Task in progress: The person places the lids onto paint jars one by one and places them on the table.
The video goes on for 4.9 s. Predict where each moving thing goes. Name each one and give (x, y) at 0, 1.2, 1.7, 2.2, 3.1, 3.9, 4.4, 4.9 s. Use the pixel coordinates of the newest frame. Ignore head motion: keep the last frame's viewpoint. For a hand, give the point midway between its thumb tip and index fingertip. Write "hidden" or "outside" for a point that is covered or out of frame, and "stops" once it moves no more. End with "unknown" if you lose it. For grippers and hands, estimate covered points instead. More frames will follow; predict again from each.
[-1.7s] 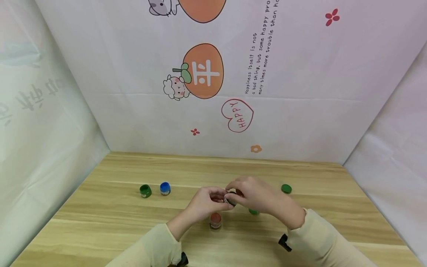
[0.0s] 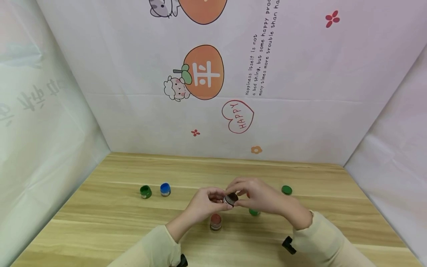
dark brown paint jar: (229, 200) (228, 200) (228, 200) (226, 199) (224, 199) (216, 199) (215, 202) (213, 203)
dark brown jar lid: (233, 197) (232, 197) (231, 197) (230, 197) (227, 197) (216, 195) (215, 198) (213, 200)
left hand: (234, 201) (233, 201) (233, 201) (232, 201) (230, 199) (222, 200) (220, 203) (218, 205)
right hand: (233, 200) (232, 199) (231, 200) (230, 199) (229, 198) (252, 190) (273, 188) (281, 192)

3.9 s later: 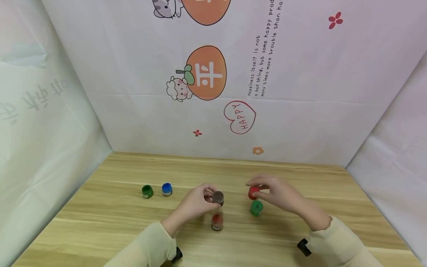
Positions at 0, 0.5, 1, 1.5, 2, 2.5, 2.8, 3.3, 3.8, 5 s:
dark brown paint jar: (218, 200) (216, 202) (214, 204) (215, 207) stops
dark brown jar lid: (218, 196) (217, 199) (215, 200) (216, 204) stops
blue paint jar: (167, 189) (167, 189) (167, 189) (167, 189) (167, 189) (167, 189) (167, 189) (168, 189) (169, 188) (176, 183)
left hand: (224, 201) (222, 204) (220, 206) (219, 209) (218, 211) (213, 203) (206, 192) (185, 183) (176, 186) (181, 186)
right hand: (254, 191) (275, 189) (282, 193) (281, 195) (278, 197) (277, 197) (277, 198) (277, 197) (278, 197) (280, 192)

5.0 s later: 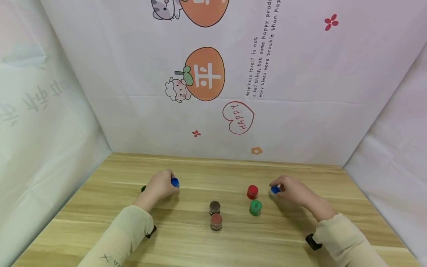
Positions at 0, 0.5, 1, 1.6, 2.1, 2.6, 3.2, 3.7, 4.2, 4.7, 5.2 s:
blue paint jar: (175, 183) (182, 180) (193, 182) (206, 185) (217, 191) (219, 193) (221, 194) stops
blue jar lid: (275, 190) (273, 185) (265, 181) (248, 180) (231, 184) (223, 189) (224, 190) (225, 193) stops
left hand: (181, 186) (188, 182) (199, 184) (212, 186) (223, 193) (226, 196) (229, 197) stops
right hand: (278, 191) (274, 186) (266, 182) (249, 182) (233, 187) (224, 193) (224, 193) (223, 189) (228, 195) (225, 188) (228, 196)

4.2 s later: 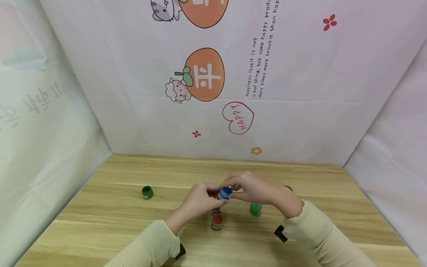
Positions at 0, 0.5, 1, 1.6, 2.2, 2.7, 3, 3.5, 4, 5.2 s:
blue paint jar: (223, 195) (224, 195) (224, 195) (224, 195) (224, 195) (224, 195) (225, 194) (224, 194) (220, 190) (204, 187)
blue jar lid: (227, 191) (227, 192) (228, 192) (228, 192) (228, 192) (228, 192) (228, 190) (228, 191) (224, 189) (205, 184)
left hand: (232, 197) (234, 198) (232, 198) (235, 197) (234, 197) (234, 198) (235, 196) (234, 194) (230, 190) (212, 189)
right hand: (228, 194) (225, 188) (228, 195) (226, 190) (228, 195) (227, 193) (226, 192) (227, 193) (223, 190) (261, 178)

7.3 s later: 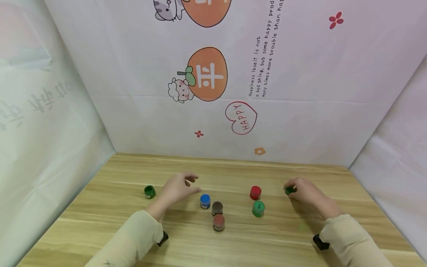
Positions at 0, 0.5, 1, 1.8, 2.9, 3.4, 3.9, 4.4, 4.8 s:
dark green paint jar: (149, 192) (149, 192) (149, 192) (150, 190) (175, 176) (194, 180) (207, 184) (215, 188) (218, 190)
dark green jar lid: (290, 190) (290, 189) (289, 186) (284, 185) (265, 180) (250, 179) (236, 180) (227, 182) (222, 185)
left hand: (204, 184) (178, 173) (160, 179) (154, 193) (181, 178) (200, 182) (213, 186) (222, 191) (225, 193)
right hand: (291, 192) (291, 190) (290, 187) (285, 188) (266, 183) (251, 181) (237, 182) (229, 185) (225, 189)

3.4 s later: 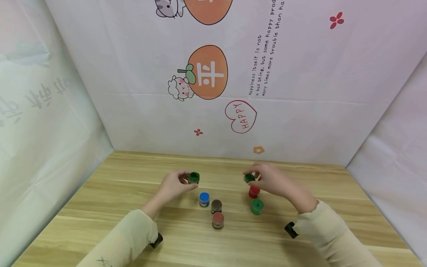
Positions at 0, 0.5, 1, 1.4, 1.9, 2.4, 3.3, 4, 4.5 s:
dark green paint jar: (193, 179) (207, 182) (215, 186) (218, 189) (220, 190) (222, 191) stops
dark green jar lid: (250, 178) (237, 178) (228, 180) (223, 183) (224, 186) (225, 187) (226, 188) (227, 186) (227, 191)
left hand: (199, 181) (212, 185) (221, 189) (225, 192) (227, 192) (228, 193) stops
right hand: (250, 180) (237, 181) (229, 183) (225, 187) (225, 189) (227, 191) (225, 184) (228, 188) (229, 189)

